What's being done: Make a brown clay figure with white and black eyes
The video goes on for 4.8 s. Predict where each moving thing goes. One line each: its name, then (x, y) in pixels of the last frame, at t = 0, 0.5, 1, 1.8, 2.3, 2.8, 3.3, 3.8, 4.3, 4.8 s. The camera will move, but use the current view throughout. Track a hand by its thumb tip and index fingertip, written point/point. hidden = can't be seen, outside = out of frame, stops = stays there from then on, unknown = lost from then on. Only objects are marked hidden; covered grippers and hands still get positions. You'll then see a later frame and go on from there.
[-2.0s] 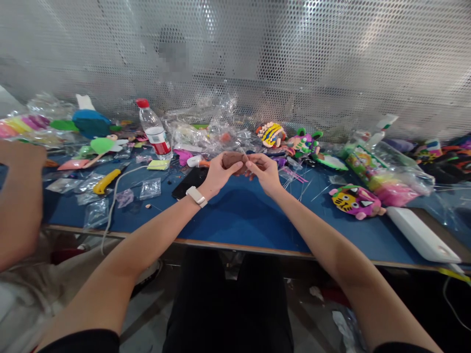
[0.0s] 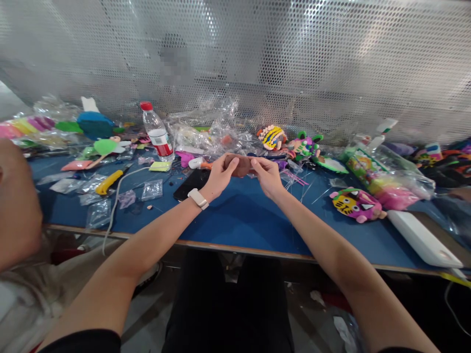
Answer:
left hand: (240, 158)/(239, 162) (243, 161)/(243, 165) (243, 162)/(242, 166) (240, 159)/(241, 161) (244, 164)/(245, 163) (238, 157)/(249, 171) (240, 160)/(249, 180) (244, 168)/(238, 150) (232, 157)/(237, 154) (235, 160)/(235, 156)
right hand: (251, 161)/(245, 160) (251, 161)/(250, 171) (245, 165)/(243, 167) (249, 163)/(245, 156) (249, 163)/(246, 160) (249, 162)/(245, 159) (245, 164)/(245, 162) (241, 166)/(241, 159) (243, 164)/(243, 166) (243, 164)/(244, 165)

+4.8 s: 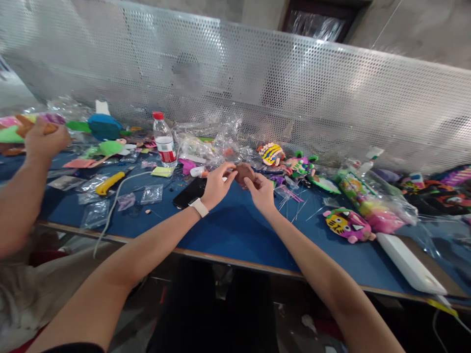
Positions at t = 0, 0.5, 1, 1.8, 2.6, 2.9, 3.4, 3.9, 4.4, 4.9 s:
brown clay piece: (244, 175) (247, 174) (248, 172) (249, 172) (248, 173) (250, 178) (250, 180) (247, 181) (242, 215) (252, 221)
left hand: (237, 172)/(237, 169) (231, 167)/(233, 171) (243, 179)/(239, 178) (243, 176)/(241, 175) (248, 180)/(244, 184) (249, 183)/(242, 190) (247, 183)/(238, 194) (249, 182)/(245, 192) (235, 169)/(236, 179) (255, 190)/(257, 190)
right hand: (245, 177)/(246, 178) (250, 174)/(250, 177) (250, 174)/(253, 180) (246, 177)/(249, 178) (246, 179)/(250, 181) (245, 178)/(251, 180) (245, 179)/(252, 182) (247, 177)/(251, 183) (237, 207)/(234, 206) (259, 179)/(259, 183)

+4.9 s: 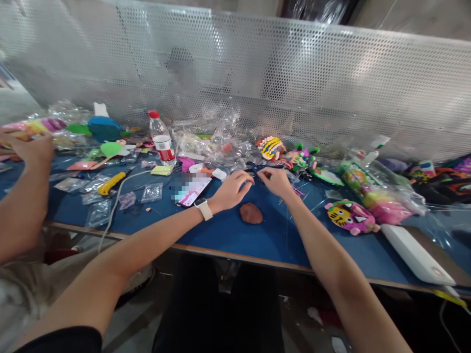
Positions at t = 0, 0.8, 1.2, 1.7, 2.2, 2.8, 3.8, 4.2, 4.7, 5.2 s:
left hand: (252, 184)/(255, 185) (286, 207)/(288, 197) (249, 195)/(252, 195) (248, 225)/(251, 204) (247, 213)/(249, 204) (248, 208)/(248, 201) (249, 216)/(250, 202) (246, 197)/(249, 197) (251, 204)/(248, 206) (249, 200)/(246, 206)
right hand: (257, 173)/(258, 177) (278, 154)/(274, 158) (257, 184)/(258, 184) (251, 226)/(251, 203) (255, 224)/(254, 203) (252, 228)/(250, 202) (268, 217)/(269, 223) (270, 217)/(271, 225) (271, 203)/(272, 210) (263, 206)/(265, 215)

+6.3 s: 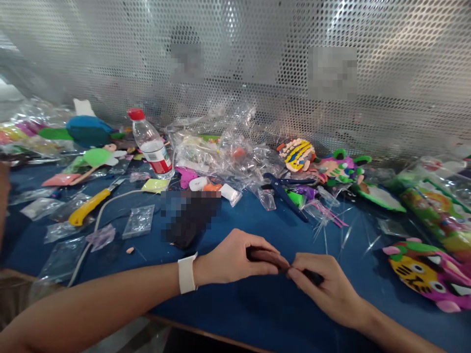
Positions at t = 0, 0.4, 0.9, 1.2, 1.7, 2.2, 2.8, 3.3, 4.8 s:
brown clay piece: (269, 259) (278, 269) (278, 281) (280, 268) (265, 294) (266, 300) hidden hidden (269, 281)
left hand: (283, 276)/(287, 263) (277, 271)/(286, 266) (279, 285)/(286, 272) (276, 273)/(286, 262) (267, 327)/(300, 282) (273, 332)/(303, 289) (280, 337)/(306, 283) (278, 317)/(271, 304) (263, 229)/(272, 241)
right hand: (288, 268)/(298, 288) (299, 275)/(309, 297) (303, 256)/(313, 284) (306, 250)/(314, 279) (308, 251)/(313, 276) (336, 249)/(350, 267) (346, 262)/(350, 267) outside/(356, 309) unknown

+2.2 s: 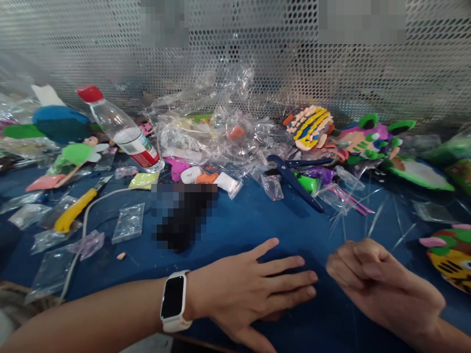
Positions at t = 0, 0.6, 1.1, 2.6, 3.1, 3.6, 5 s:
brown clay piece: (271, 314) hidden hidden (274, 292) (260, 251) (266, 245) (272, 238)
left hand: (280, 348)/(316, 300) outside/(320, 293) (286, 330)/(278, 311) (266, 231)/(277, 243) (265, 222)/(274, 228) (265, 223)/(273, 220) (264, 219)/(276, 207)
right hand: (365, 260)/(380, 275) (380, 282)/(380, 277) outside/(385, 326) unknown

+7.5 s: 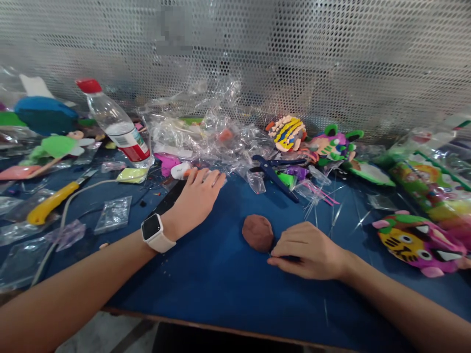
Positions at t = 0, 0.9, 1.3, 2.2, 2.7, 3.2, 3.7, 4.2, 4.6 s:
small clear bag of white clay: (216, 178) (254, 233) (264, 226) (261, 218) (259, 229) (260, 228) (264, 233) (265, 244) (259, 236)
left hand: (211, 189)/(226, 176) (249, 215)/(255, 219) (253, 216)/(254, 218) (259, 226)/(250, 234) (264, 256)/(250, 262) (265, 255)/(255, 258) (255, 248)/(250, 261) (266, 259)/(269, 231) (264, 246)/(264, 225)
right hand: (268, 260)/(274, 262) (265, 247)/(266, 225) (274, 233)/(268, 224) (275, 220)/(279, 212) (263, 255)/(268, 254) (270, 249)/(271, 258) (278, 251)/(281, 267) (281, 244)/(284, 255) (274, 240)/(275, 240)

